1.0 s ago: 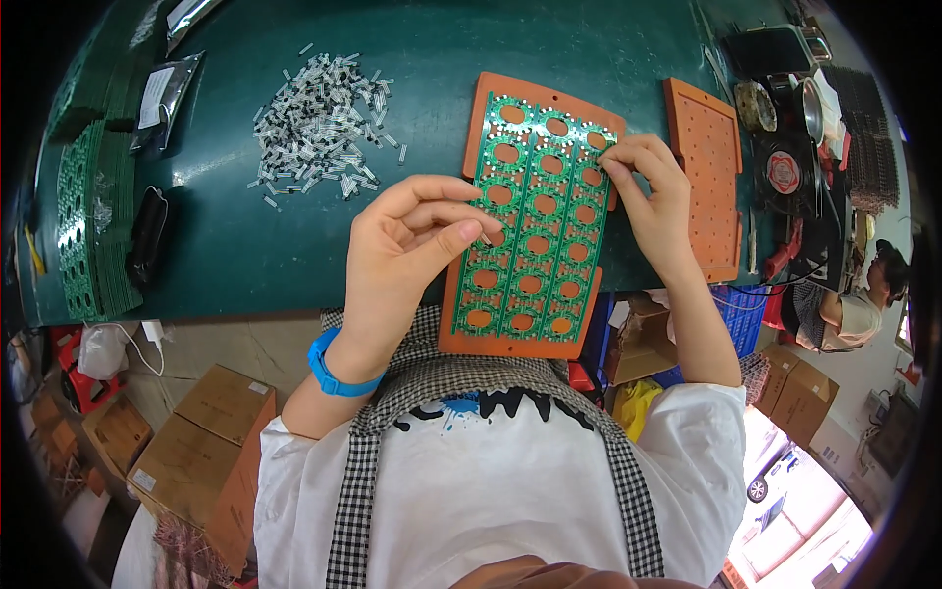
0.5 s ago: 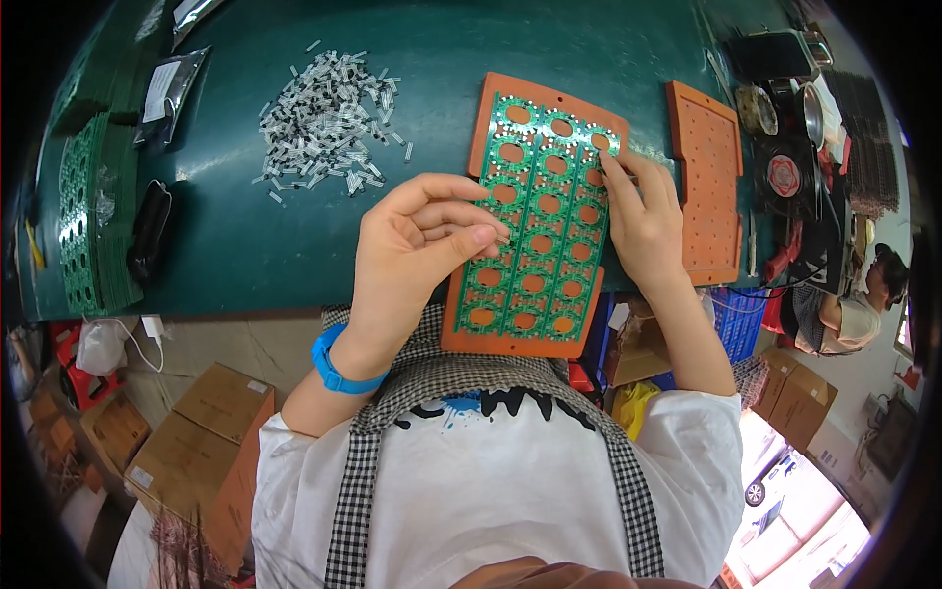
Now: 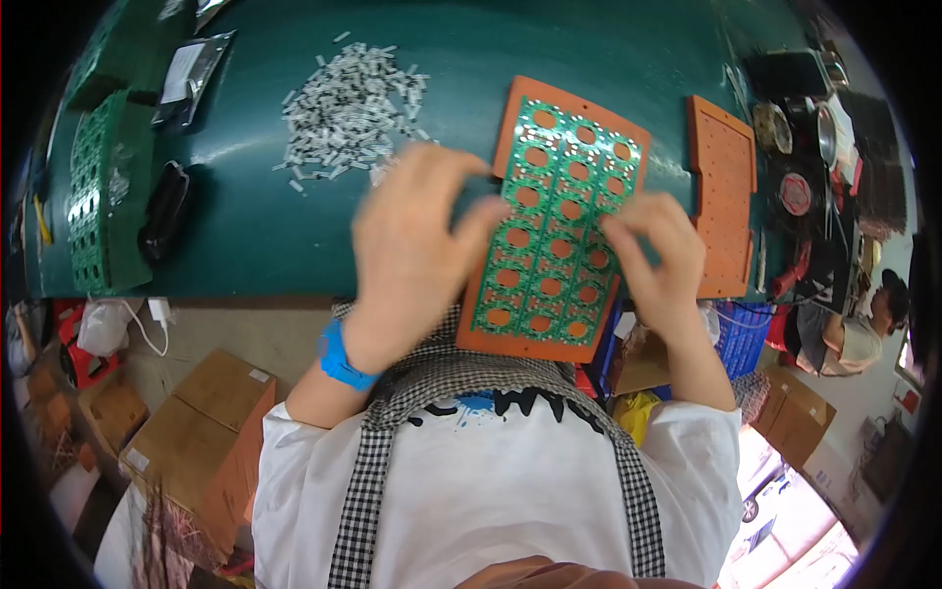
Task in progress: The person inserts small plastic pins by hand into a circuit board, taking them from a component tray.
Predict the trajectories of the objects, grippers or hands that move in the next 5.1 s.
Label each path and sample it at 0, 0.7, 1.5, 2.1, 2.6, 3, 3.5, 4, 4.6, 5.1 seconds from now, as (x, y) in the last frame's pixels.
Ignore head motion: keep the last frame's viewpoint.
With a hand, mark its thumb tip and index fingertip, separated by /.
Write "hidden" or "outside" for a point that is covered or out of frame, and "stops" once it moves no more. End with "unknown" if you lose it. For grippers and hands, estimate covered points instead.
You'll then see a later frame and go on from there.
small plastic pin: (599, 221) (618, 211) hidden hidden hidden hidden hidden hidden hidden hidden
small plastic pin: hidden hidden (539, 257) (603, 240) (601, 238) (602, 235) hidden hidden hidden hidden
small plastic pin: hidden hidden hidden hidden hidden hidden (550, 277) (551, 298) (610, 256) (596, 276)
left hand: (490, 208)/(474, 175) (448, 169)/(457, 153) (530, 243)/(532, 191) (402, 168)/(388, 158) (390, 165)/(390, 148) (406, 169)/(416, 145) (536, 280)/(562, 242) (553, 283)/(565, 238) (415, 133)/(409, 116) (425, 148)/(424, 138)
right hand: (610, 235)/(613, 229) (624, 213)/(628, 207) (597, 250)/(606, 211) (615, 245)/(615, 238) (610, 245)/(612, 238) (611, 258)/(611, 241) (557, 281)/(556, 270) (538, 307)/(565, 297) (617, 263)/(621, 258) (603, 277)/(609, 273)

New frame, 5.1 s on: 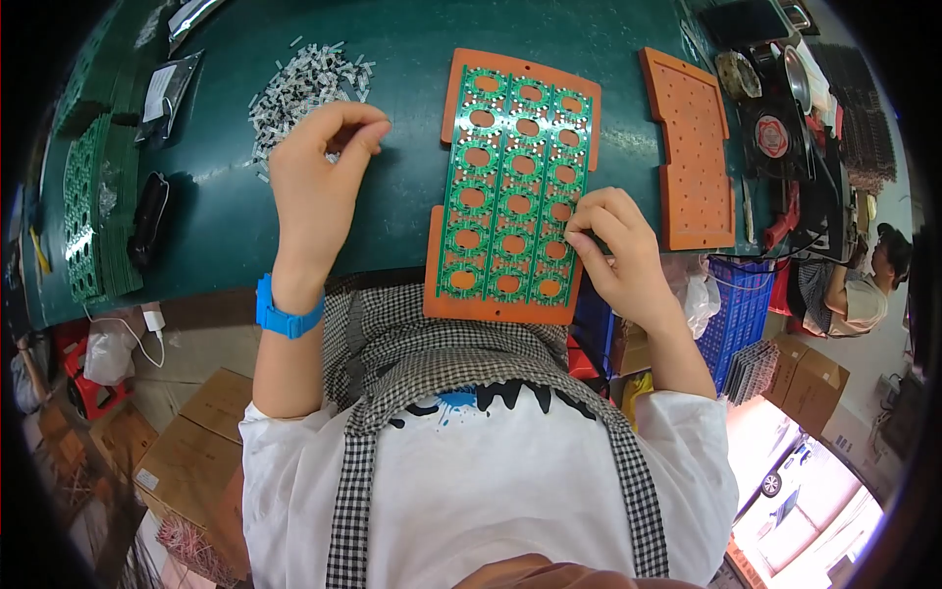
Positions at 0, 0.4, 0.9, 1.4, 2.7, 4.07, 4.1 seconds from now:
orange fixture cover plate: (692, 149) (692, 149) (692, 149) (692, 149) (692, 149) (672, 130) (659, 123)
small plastic pin: (381, 141) (456, 212) (507, 247) (549, 300) (557, 268) hidden hidden
left hand: (377, 128)/(376, 120) (443, 209)/(444, 169) (490, 253)/(499, 213) (538, 298)/(550, 246) (324, 139)/(324, 126) (472, 221)/(457, 132) (459, 211)/(439, 130)
right hand: (575, 236)/(579, 230) (572, 240)/(575, 232) (571, 243)/(573, 227) (551, 303)/(557, 285) (560, 275)/(567, 265) (653, 127)/(682, 91) (636, 119)/(667, 77)

